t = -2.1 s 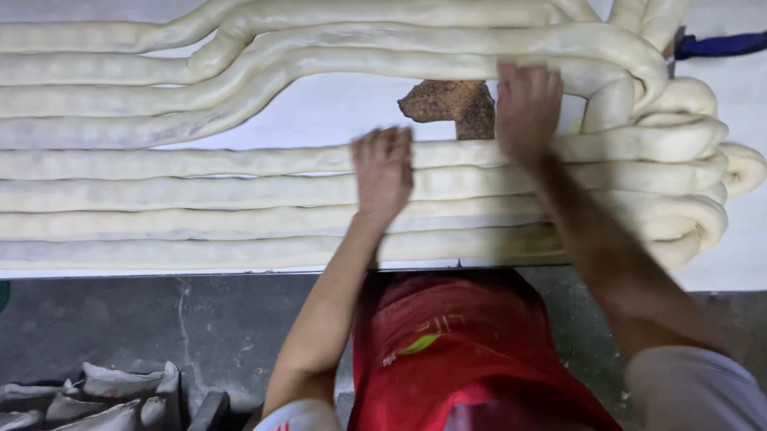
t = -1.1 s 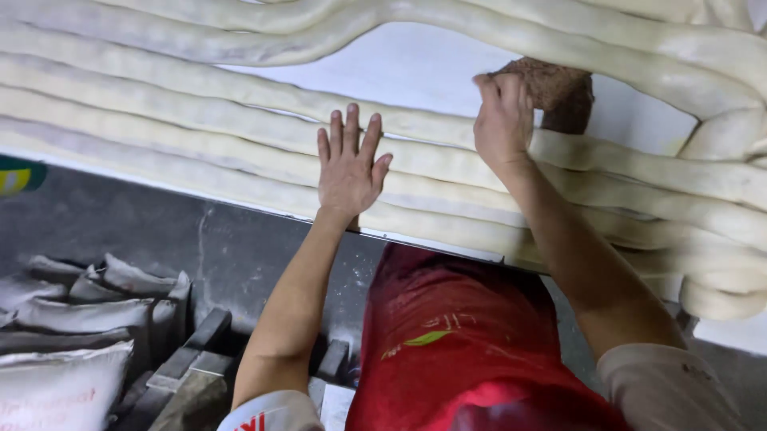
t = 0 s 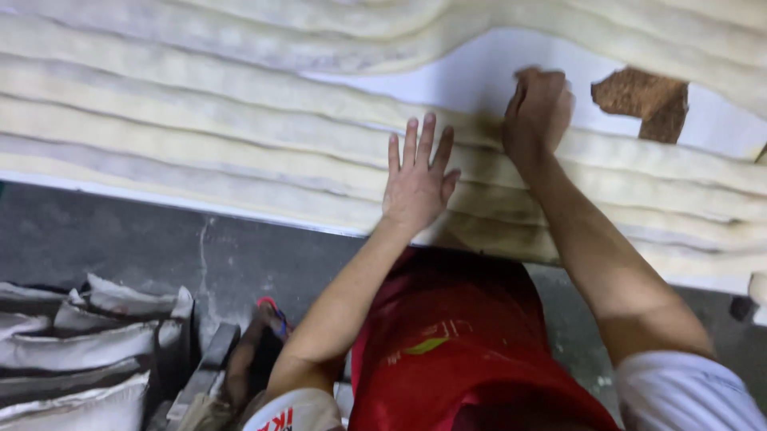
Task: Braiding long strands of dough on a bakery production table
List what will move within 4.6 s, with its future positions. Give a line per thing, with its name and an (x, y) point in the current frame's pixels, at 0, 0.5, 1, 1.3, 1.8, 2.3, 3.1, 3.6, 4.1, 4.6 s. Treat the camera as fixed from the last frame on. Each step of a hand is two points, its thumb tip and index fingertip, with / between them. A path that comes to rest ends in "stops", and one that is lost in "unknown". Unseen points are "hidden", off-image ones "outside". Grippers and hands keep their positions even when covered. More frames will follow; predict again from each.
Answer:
long dough strand: (383, 56) (383, 56) (383, 56) (383, 56) (383, 56) (383, 56) (336, 62) (368, 68) (380, 76) (410, 82)
left hand: (459, 173)/(450, 129) (507, 45)/outside (529, 75)/(528, 14) (483, 67)/(469, 10) (398, 68)/(390, 16) (320, 26)/outside (263, 31)/outside (333, 40)/outside (355, 61)/(326, 15) (395, 74)/(390, 28)
right hand: (528, 86)/(517, 77) (499, 67)/(494, 65) (559, 137)/(567, 117) (551, 138)/(558, 121) (549, 135)/(561, 118) (417, 87)/(410, 77) (449, 68)/(478, 38) (400, 86)/(419, 52) (405, 91)/(406, 69) (433, 89)/(433, 68)

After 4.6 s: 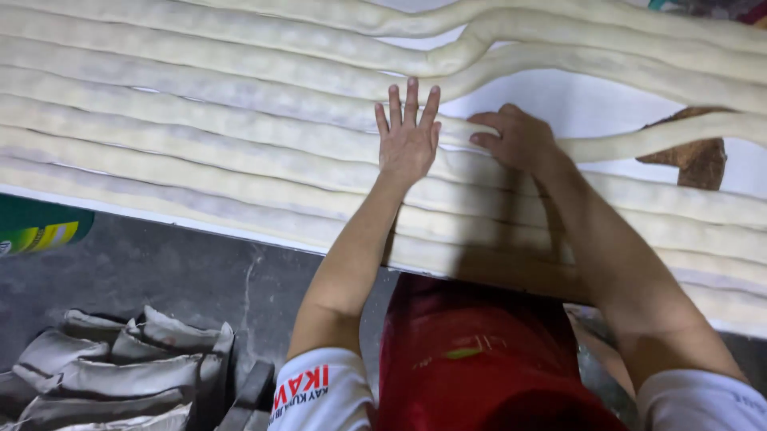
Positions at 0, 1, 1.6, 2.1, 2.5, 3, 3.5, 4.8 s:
long dough strand: (449, 132) (441, 132) (444, 129) (471, 133) (489, 137) (501, 139) (518, 148) (533, 142)
left hand: (439, 125)/(436, 88) (536, 146)/(538, 119) (551, 148)/(562, 123) (586, 154)/(588, 134) (614, 159)/(612, 134) (645, 163)/(653, 140) (678, 171)/(674, 146) (726, 173)/(724, 159)
right hand: (473, 137)/(472, 119) (599, 174)/(621, 151) (593, 164)/(595, 140) (640, 172)/(646, 129) (703, 183)/(715, 147) (665, 172)/(661, 148) (739, 209)/(748, 172) (762, 182)/(762, 165)

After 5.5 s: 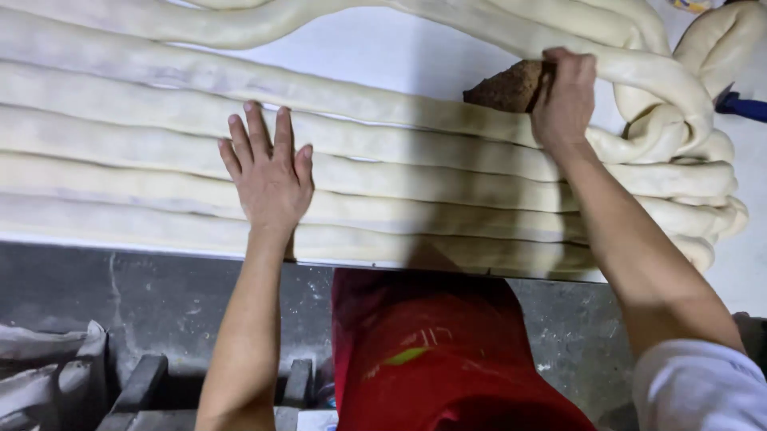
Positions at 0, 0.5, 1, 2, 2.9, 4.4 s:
long dough strand: (276, 20) (276, 20) (276, 20) (276, 20) (276, 20) (209, 39)
left hand: (307, 151)/(283, 114) (310, 151)/(284, 112) (309, 152)/(284, 115) (298, 127)/(273, 78) (272, 133)/(242, 85) outside
right hand: (555, 81)/(548, 59) (504, 82)/(500, 71) (466, 81)/(453, 73) (348, 60)/(347, 52) (284, 30)/(281, 35) (275, 14)/outside

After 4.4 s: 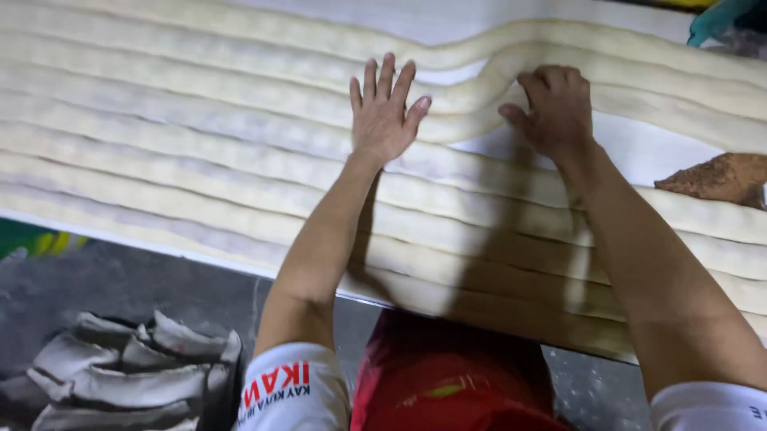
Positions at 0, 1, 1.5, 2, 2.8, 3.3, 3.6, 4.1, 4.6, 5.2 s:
long dough strand: (443, 127) (422, 101) (441, 116) (396, 106) (431, 112) (451, 114) (465, 110) (468, 113) (492, 119) (523, 128)
left hand: (431, 91)/(410, 50) (398, 97)/(387, 62) (425, 113)/(418, 70) (478, 125)/(472, 80) (550, 138)/(555, 102) (590, 147)/(595, 120) (601, 156)/(613, 128) (626, 157)/(630, 127) (639, 161)/(652, 139) (685, 179)/(719, 144)
right hand: (499, 106)/(520, 69) (437, 113)/(457, 113) (456, 133)/(461, 107) (504, 149)/(512, 119) (618, 177)/(631, 128) (622, 156)/(618, 137) (642, 164)/(640, 142) (705, 192)/(738, 169) (692, 172)/(684, 148) outside

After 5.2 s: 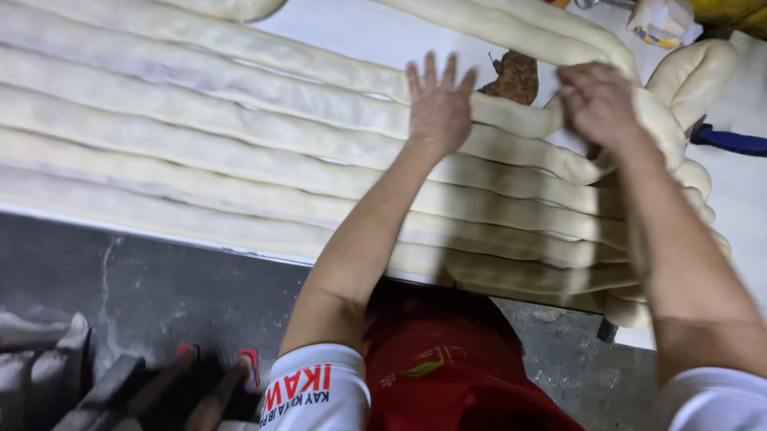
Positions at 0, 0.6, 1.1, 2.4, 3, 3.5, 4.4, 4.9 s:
long dough strand: (348, 74) (403, 76) (385, 78) outside stops
left hand: (455, 110)/(481, 77) (517, 110)/(525, 93) (521, 117)/(541, 86) (253, 126)/(220, 87) (249, 120)/(218, 84) (227, 124)/(193, 71) outside outside
right hand: (558, 90)/(551, 79) (608, 124)/(624, 112) (554, 127)/(556, 102) (470, 44)/(464, 38) (404, 25)/(396, 15) (354, 3)/(349, 3) outside (364, 64)/(369, 53)

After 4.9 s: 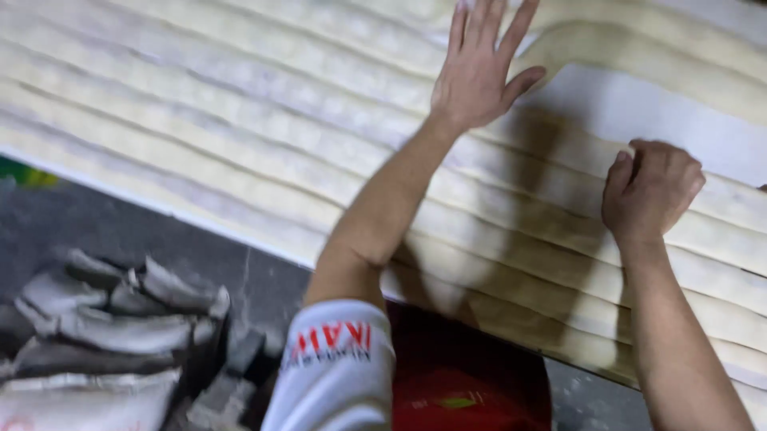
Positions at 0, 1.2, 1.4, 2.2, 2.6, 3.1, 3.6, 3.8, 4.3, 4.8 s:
long dough strand: (407, 50) (428, 80) (438, 73) (408, 60) (410, 55) (428, 61) (458, 63) (464, 73) (530, 94) (579, 102)
left hand: (538, 74)/(537, 15) (396, 41)/(384, 2) (408, 41)/(394, 2) (493, 60)/(480, 18) (497, 66)/(491, 21) (506, 73)/(513, 27) (533, 96)/(557, 70) (551, 104)/(571, 84) (596, 114)/(614, 81) (632, 113)/(639, 90)
right hand: (625, 149)/(632, 137) (509, 88)/(516, 45) (494, 97)/(519, 73) (551, 139)/(589, 111) (610, 117)/(633, 92) (595, 124)/(624, 96) (600, 111)/(603, 84) (608, 123)/(607, 96) (672, 181)/(696, 114) (736, 159)/outside

